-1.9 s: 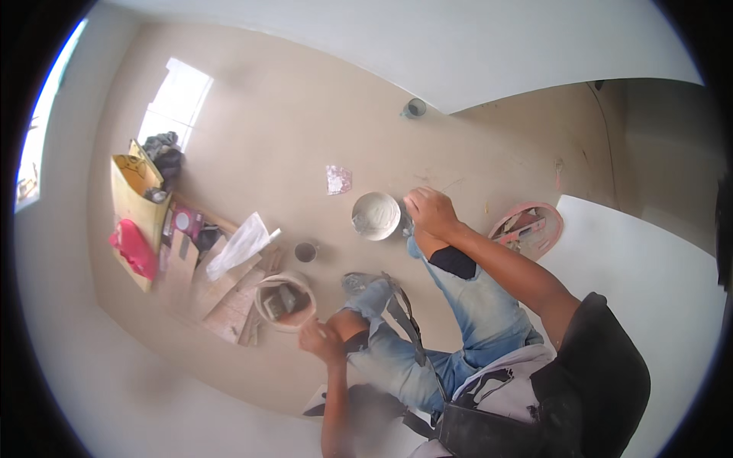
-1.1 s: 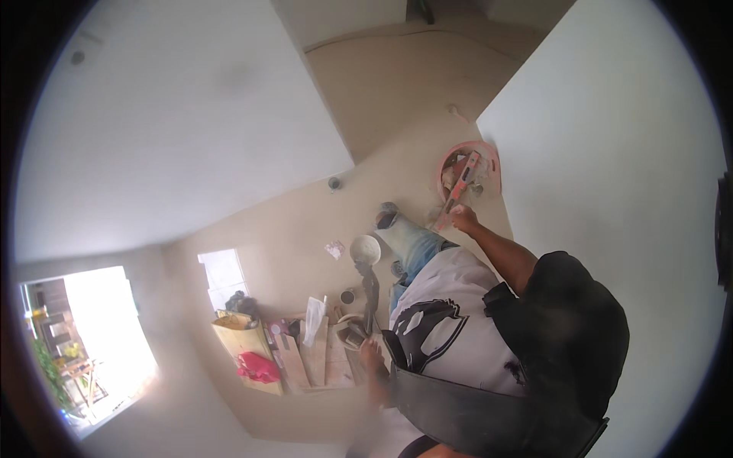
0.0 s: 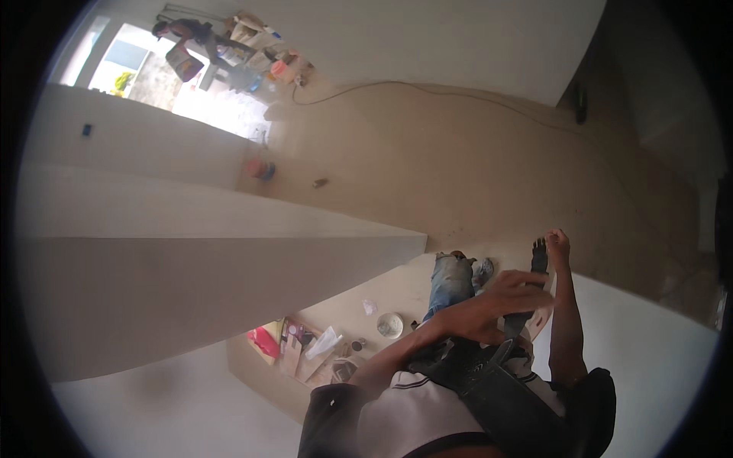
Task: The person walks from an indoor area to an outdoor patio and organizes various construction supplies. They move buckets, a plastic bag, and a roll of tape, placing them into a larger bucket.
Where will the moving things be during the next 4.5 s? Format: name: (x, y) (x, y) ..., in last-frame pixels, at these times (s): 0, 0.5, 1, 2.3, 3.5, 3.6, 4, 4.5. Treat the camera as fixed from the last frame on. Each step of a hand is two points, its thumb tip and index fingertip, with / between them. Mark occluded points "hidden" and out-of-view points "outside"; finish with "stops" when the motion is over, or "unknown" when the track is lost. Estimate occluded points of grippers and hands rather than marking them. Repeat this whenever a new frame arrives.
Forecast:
left hand: (517, 339)/(546, 303) (505, 64)/(506, 50) (411, 19)/(419, 13) (237, 55)/(241, 53) (184, 69)/(185, 67) (182, 70)/(182, 68) (170, 77)/(172, 73) (165, 94)/(169, 91)
right hand: (549, 231)/(547, 233) (460, 95)/(457, 99) (427, 68)/(427, 69) (229, 11)/(227, 21) (187, 65)/(188, 65) (183, 67)/(184, 67) (175, 77)/(176, 78) (168, 86)/(170, 89)

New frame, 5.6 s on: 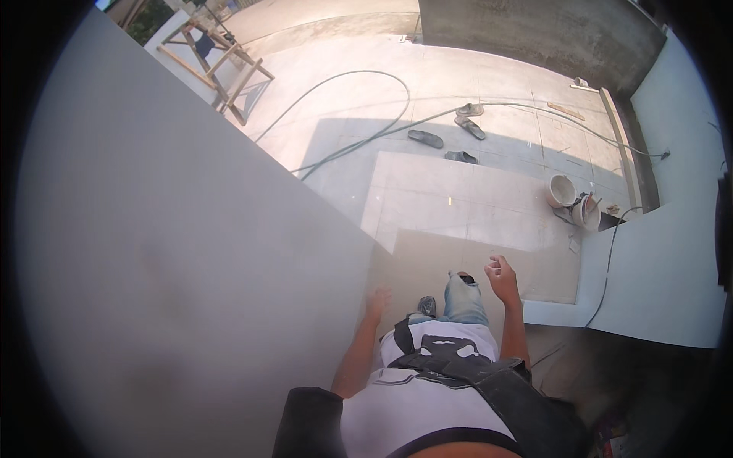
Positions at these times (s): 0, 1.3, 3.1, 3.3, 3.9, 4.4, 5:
left hand: (382, 287)/(386, 285) (355, 192)/(355, 194) (201, 269)/(207, 271) (203, 271)/(210, 273) (165, 328)/(168, 328) (161, 317)/(165, 317) (150, 341)/(153, 341)
right hand: (485, 267)/(490, 261) (406, 133)/(409, 135) (192, 224)/(192, 224) (177, 236)/(178, 238) (169, 273)/(172, 271) (143, 284)/(145, 285) (144, 293)/(145, 293)

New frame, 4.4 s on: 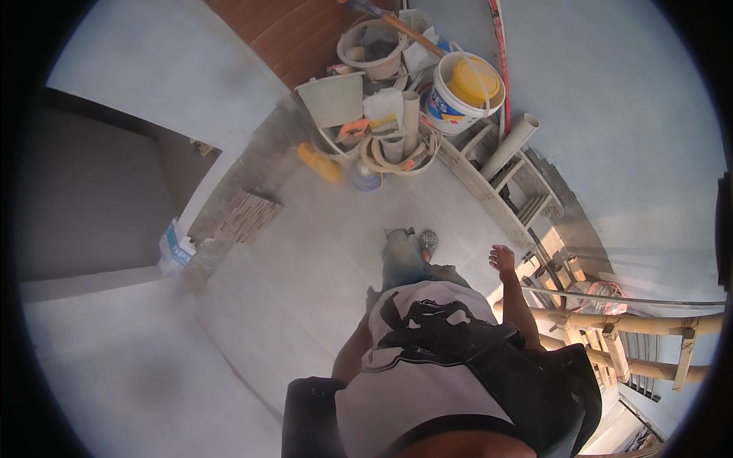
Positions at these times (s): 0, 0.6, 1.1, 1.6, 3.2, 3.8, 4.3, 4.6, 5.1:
wooden-shafted shovel with blue and orange grip: (410, 32) (410, 32) (410, 32) (410, 32) (410, 32) (410, 32) (389, 32) (395, 31) (394, 28)
left hand: (383, 292)/(381, 292) (358, 178)/(360, 180) (371, 65)/(364, 66) (359, 53)/(362, 57) (328, 108)/(332, 114) (330, 102)/(321, 108) (317, 101)/(318, 116) (335, 115)/(316, 108) (396, 110)/(391, 115)
right hand: (496, 249)/(492, 248) (481, 222)/(481, 223) (485, 189)/(484, 192) (426, 72)/(423, 72) (422, 82)/(421, 82) (392, 71)/(395, 61) (373, 26)/(372, 15) (378, 23)/(376, 13) (403, 35)/(406, 18)

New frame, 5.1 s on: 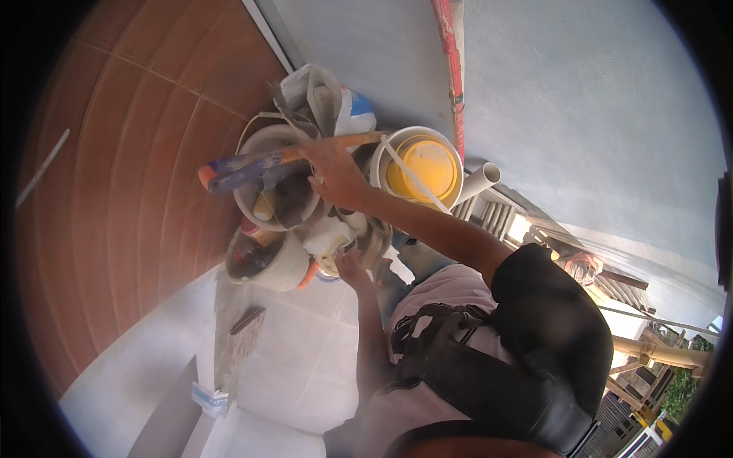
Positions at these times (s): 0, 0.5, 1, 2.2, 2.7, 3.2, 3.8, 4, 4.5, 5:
round cement-stained bucket with wire handle: (278, 181) (278, 181) (278, 181) (280, 183) (283, 177) (290, 165) (272, 180) (263, 194) (222, 262) (273, 330)
wooden-shafted shovel with blue and orange grip: (295, 153) (285, 158) (285, 158) (295, 154) (286, 140) (288, 125) (289, 122) (286, 126) (282, 138) (280, 149)
white paint bucket with blue label and yellow tub inside: (417, 172) (415, 173) (415, 175) (402, 187) stops
left hand: (346, 253)/(340, 250) (391, 221)/(384, 214) (325, 155)/(324, 155) (326, 165)/(310, 150) (319, 203)/(315, 200) (340, 190)/(333, 191) (320, 204)/(311, 204) (308, 218)/(298, 218) (254, 307)/(251, 296) (321, 367)/(310, 359)
right hand: (318, 180)/(310, 150) (400, 203)/(408, 203) (410, 212)/(416, 210) (303, 168)/(294, 130) (285, 159)/(273, 143) (282, 145)/(282, 131) (279, 149)/(282, 128) (278, 149)/(278, 130) (275, 160)/(272, 139) (274, 164)/(268, 146)

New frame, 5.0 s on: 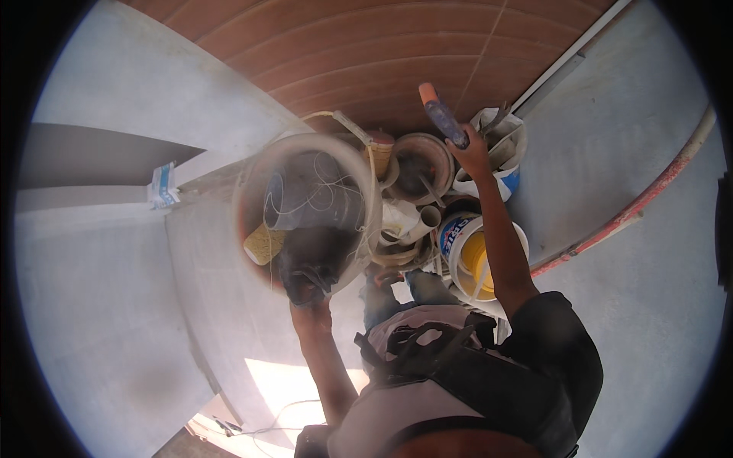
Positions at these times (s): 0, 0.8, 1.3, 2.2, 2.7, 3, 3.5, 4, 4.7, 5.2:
round cement-stained bucket with wire handle: (307, 215) (308, 284) (330, 260) (348, 250) (356, 252) (364, 255) (358, 260) (359, 263) (355, 288) (352, 284)
pale grey-green bucket: (381, 163) (381, 163) (381, 163) (381, 163) (381, 163) (381, 163) (381, 163) (381, 163) (365, 171) (368, 169)
yellow roll with white end: (265, 243) (265, 243) (265, 243) (265, 243) (293, 284) (292, 287) (305, 291) (316, 291) (298, 293) (298, 293)
left hand: (306, 278)/(303, 263) (323, 326)/(324, 319) (329, 302)/(338, 301) (350, 290)/(353, 288) (357, 291)/(360, 287) (359, 293)/(363, 287) (357, 297)/(360, 289) (353, 303)/(360, 298) (352, 330)/(350, 324) (358, 328)/(351, 321)
right hand: (447, 141)/(458, 128) (401, 208)/(407, 192) (323, 290)/(316, 279) (354, 286)/(345, 270) (352, 283)/(333, 270) (361, 297)/(342, 279) (365, 298)/(343, 279) (340, 299)/(328, 276) (372, 169)/(374, 172) (363, 196)/(364, 189)

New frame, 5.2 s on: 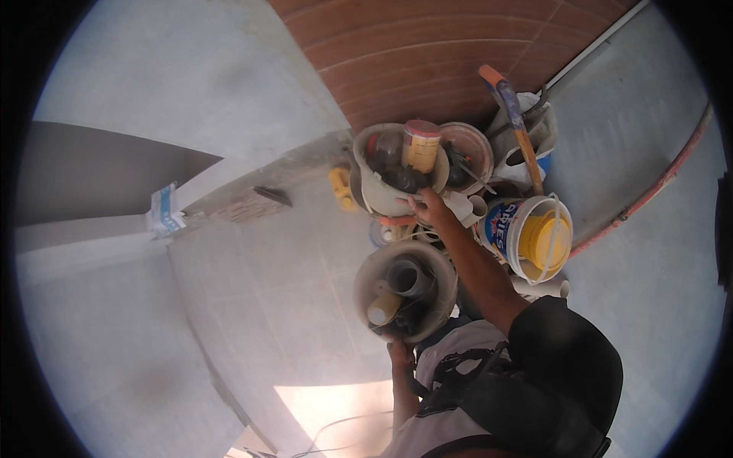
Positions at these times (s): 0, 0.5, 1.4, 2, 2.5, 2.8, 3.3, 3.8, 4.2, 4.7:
round cement-stained bucket with wire handle: (404, 291) (405, 291) (401, 292) (363, 281) (376, 317) (399, 321) (400, 291) (391, 277) (391, 277) (401, 288)
pale grey-green bucket: (400, 167) (407, 166) (516, 262) (486, 344) (449, 344) (444, 333) (440, 339) stops
crumpled black plastic bag: (405, 179) (405, 179) (405, 179) (405, 179) (405, 179) (405, 179) (405, 179) (424, 338) stops
left hand: (416, 337)/(408, 330) (415, 338)/(408, 333) (372, 327)/(373, 321) (347, 323)/(346, 321) (347, 312)/(346, 301) (384, 310)/(383, 302) (388, 274)/(387, 268) (373, 267)/(376, 261) (373, 264)/(371, 259) (375, 294)/(374, 286)
right hand: (407, 194)/(405, 187) (438, 216)/(436, 212) (521, 334)/(519, 325) (453, 389)/(456, 386) (424, 366)/(422, 366) (419, 351)/(420, 350) (427, 354)/(426, 354) (429, 339)/(436, 342) (429, 348)/(432, 349) (429, 349)/(433, 352)

